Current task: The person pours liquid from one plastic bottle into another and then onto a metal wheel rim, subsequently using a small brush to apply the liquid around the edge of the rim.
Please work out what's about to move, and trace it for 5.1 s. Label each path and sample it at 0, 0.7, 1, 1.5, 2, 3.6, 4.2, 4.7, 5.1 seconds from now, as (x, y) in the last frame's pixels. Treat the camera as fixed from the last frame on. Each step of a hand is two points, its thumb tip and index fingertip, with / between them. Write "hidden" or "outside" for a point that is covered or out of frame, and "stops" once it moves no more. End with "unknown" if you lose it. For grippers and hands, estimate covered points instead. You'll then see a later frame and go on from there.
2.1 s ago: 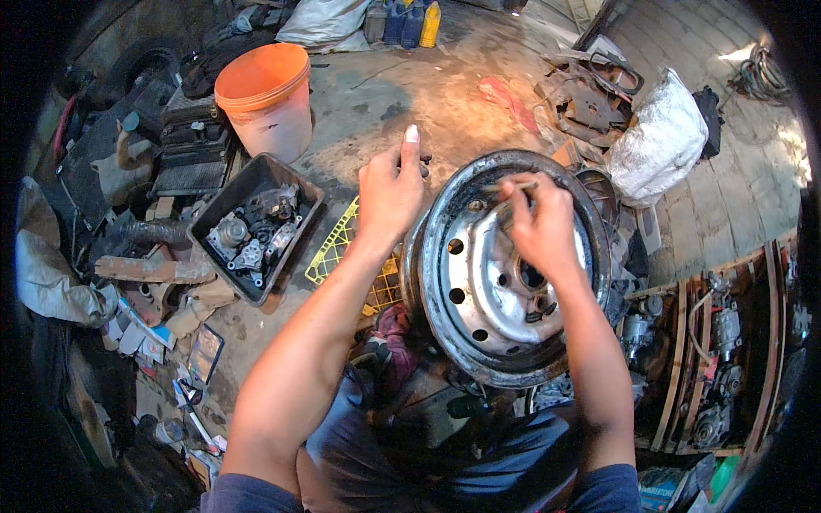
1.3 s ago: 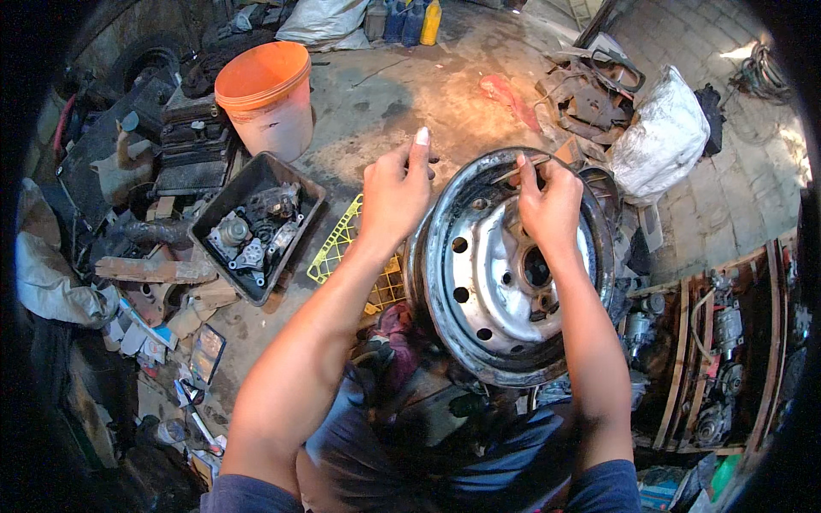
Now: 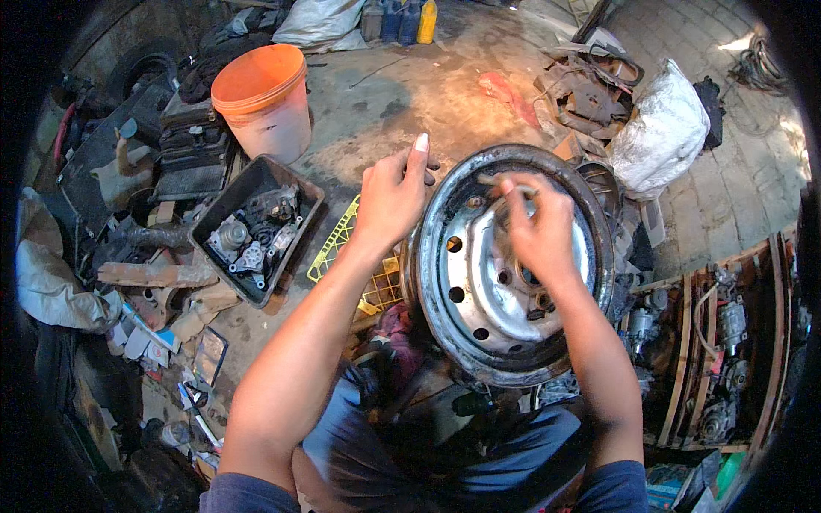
small thin brush with pale handle: (508, 185) (514, 193) (521, 187) (514, 186) (505, 180) (509, 174) (492, 195) (491, 208) (500, 199)
left hand: (423, 138)/(428, 169) (441, 173)/(436, 172) (441, 173)/(434, 172) (443, 174)/(435, 171) (441, 173)/(433, 172) (443, 177)/(437, 172) stops
right hand: (507, 186)/(500, 186) (510, 194)/(502, 188) (515, 196)/(510, 187) (521, 186)/(518, 182) (517, 172)/(517, 179) (507, 173)/(505, 174) (494, 195)/(490, 194) (492, 210)/(485, 206) (509, 194)/(500, 195)

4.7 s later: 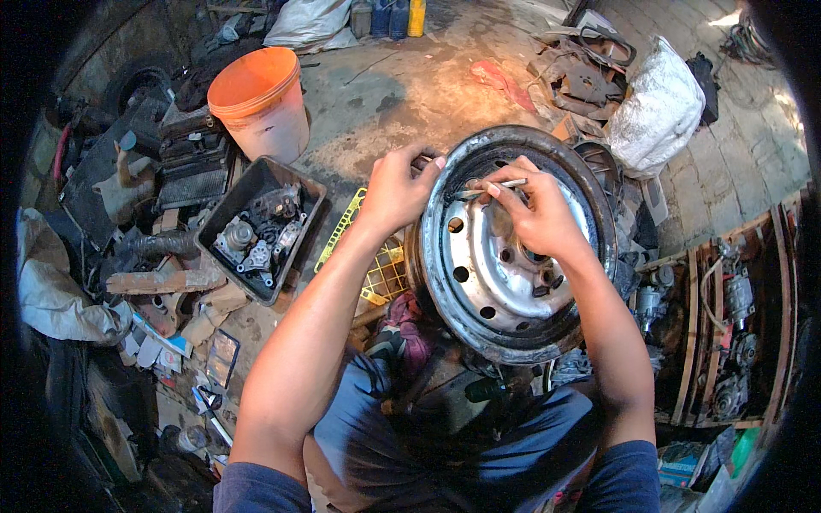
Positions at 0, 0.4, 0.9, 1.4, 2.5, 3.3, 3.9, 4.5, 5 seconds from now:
silver steel wheel rim: (516, 245) (518, 242) (520, 243) (517, 246) (517, 243) (520, 241) (480, 228) (436, 227) (455, 228)
small thin brush with pale handle: (490, 189) (498, 179) (494, 147) (473, 152) (503, 176) (647, 275) (595, 305) (609, 311) (617, 308)
left hand: (442, 161)/(436, 159) (442, 165)/(436, 158) (442, 166)/(435, 159) (442, 164)/(435, 159) (441, 165)/(435, 158) (459, 160)/(442, 139) (410, 138)/(399, 125) (365, 119)/(360, 119) (389, 126)/(385, 123)
right hand: (491, 190)/(484, 187) (507, 174)/(498, 176) (490, 151)/(494, 150) (469, 145)/(477, 150) (509, 160)/(514, 174) (658, 276)/(650, 278) (596, 300)/(593, 299) (607, 305)/(606, 308) (616, 300)/(616, 303)

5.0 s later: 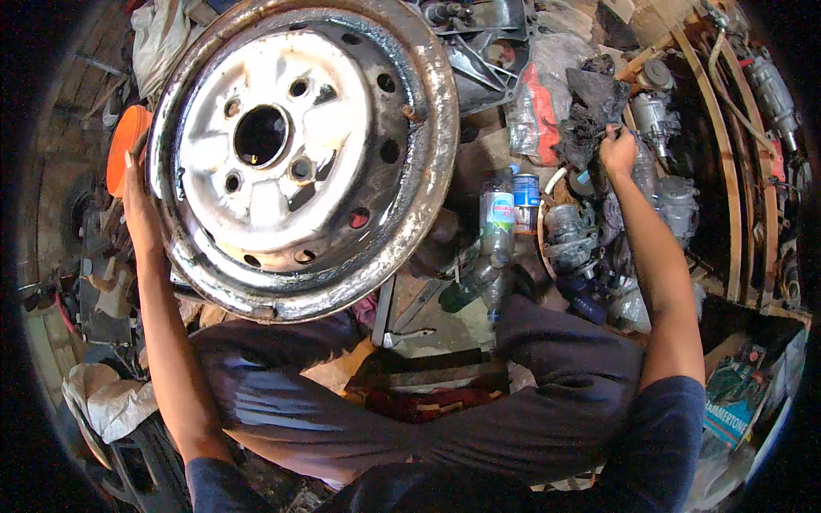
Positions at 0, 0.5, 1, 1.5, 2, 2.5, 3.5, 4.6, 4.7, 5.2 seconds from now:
silver steel wheel rim: (285, 151) (270, 156) (284, 150) (309, 126) (288, 137) (281, 141) (290, 137) (308, 133) (313, 130) (307, 132)
small thin brush with pale handle: (608, 135) (580, 130) (576, 133) (624, 26) (184, 92) (183, 171) (463, 42) (454, 178) (471, 142) (453, 124)
left hand: (126, 158)/(147, 138) (121, 173)/(143, 157) (130, 161)/(151, 144) (159, 136)/(173, 125) (154, 137)/(195, 113) (171, 127)/(204, 112) (148, 143)/(185, 123) (151, 137)/(190, 124) stops
right hand: (602, 124)/(604, 129) (590, 117)/(592, 123) (582, 120)/(579, 129) outside/(609, 12) (173, 86)/(193, 79) (184, 178)/(182, 167) (447, 8)/(461, 39) (445, 161)/(455, 176) (447, 148)/(459, 162) (443, 107)/(461, 123)

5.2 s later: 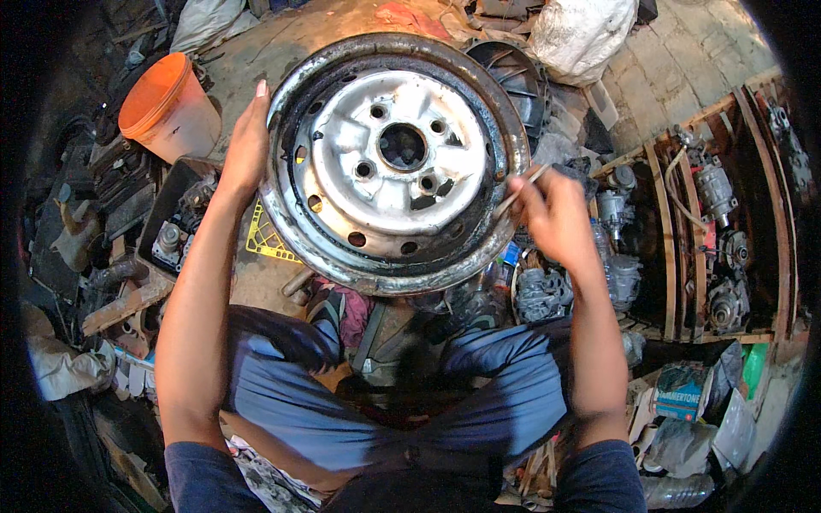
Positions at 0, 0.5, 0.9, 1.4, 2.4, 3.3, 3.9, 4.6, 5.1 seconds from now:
small thin brush with pale handle: (521, 189) (515, 190) (523, 180) (500, 211) (464, 258) (454, 269) (513, 197) (518, 197) (524, 197)
right hand: (522, 177)/(523, 189) (517, 175)/(519, 188) (514, 175)/(509, 185) (495, 204)/(495, 217) (468, 260)/(463, 252) (459, 269)/(455, 261) (517, 194)/(511, 191) (519, 193)/(514, 191) (521, 198)/(515, 201)

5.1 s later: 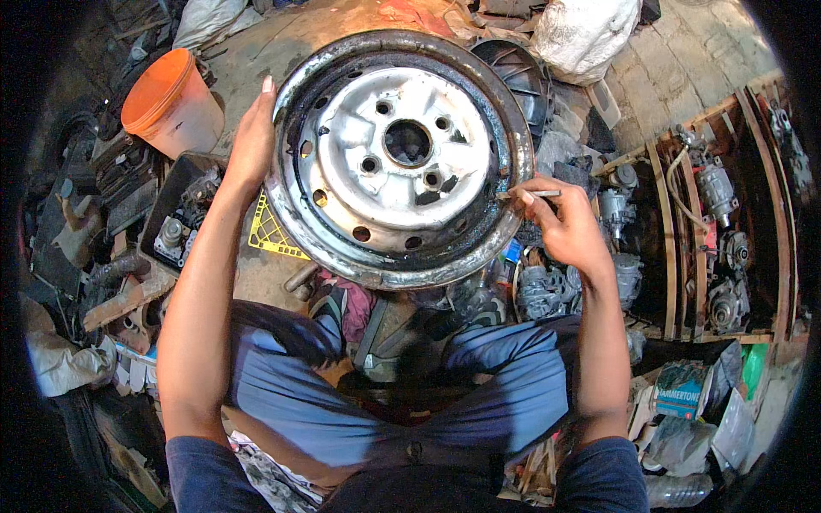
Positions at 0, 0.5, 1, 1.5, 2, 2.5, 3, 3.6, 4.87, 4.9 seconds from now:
small thin brush with pale handle: (529, 194) (531, 184) (520, 210) (519, 206) (513, 230) (538, 213) (530, 213) (516, 229) (516, 223) (518, 221)
left hand: (267, 83)/(287, 95) (263, 83)/(291, 102) (266, 80)/(291, 97) (271, 86)/(280, 91) (271, 88)/(280, 90) (279, 91)/(287, 90) (282, 92)/(289, 90) (272, 111)/(282, 112) (266, 120)/(281, 118) (266, 120)/(281, 119)
right hand: (526, 195)/(520, 198) (532, 181)/(529, 183) (518, 201)/(519, 210) (515, 206)/(517, 202) (514, 227)/(514, 231) (542, 203)/(536, 215) (528, 209)/(532, 218) (516, 226)/(522, 235) (519, 215)/(518, 222) (522, 212)/(521, 221)

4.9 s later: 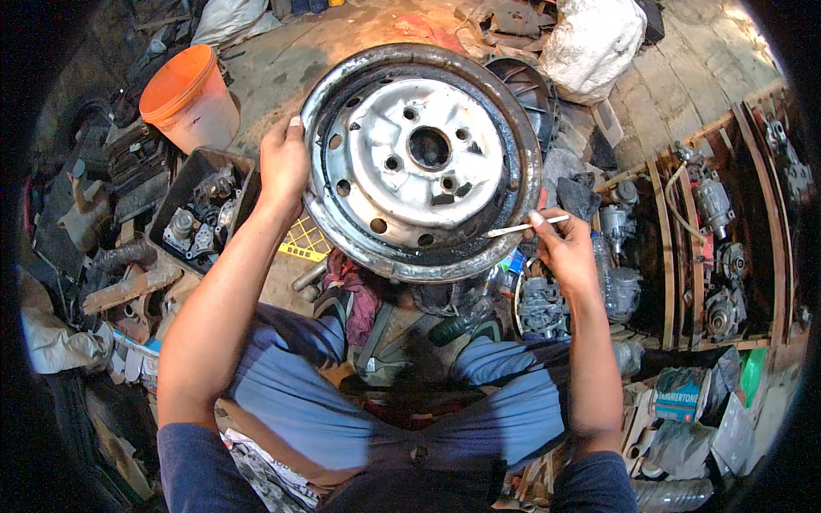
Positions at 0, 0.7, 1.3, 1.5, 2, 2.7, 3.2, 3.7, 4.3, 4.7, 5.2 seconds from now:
small thin brush with pale handle: (525, 226) (502, 240) (493, 246) (496, 243) (462, 251) (473, 248) (453, 254) (453, 253) (438, 250) (439, 254) (482, 245)
right hand: (529, 218)/(528, 226) (505, 228)/(505, 241) (490, 239)/(494, 248) (499, 242)/(511, 241) (484, 252)/(489, 249) (488, 248)/(495, 246) (481, 255)/(491, 255) (472, 254)/(481, 253) (461, 255)/(466, 247) (475, 267)/(462, 251) (510, 247)/(513, 241)

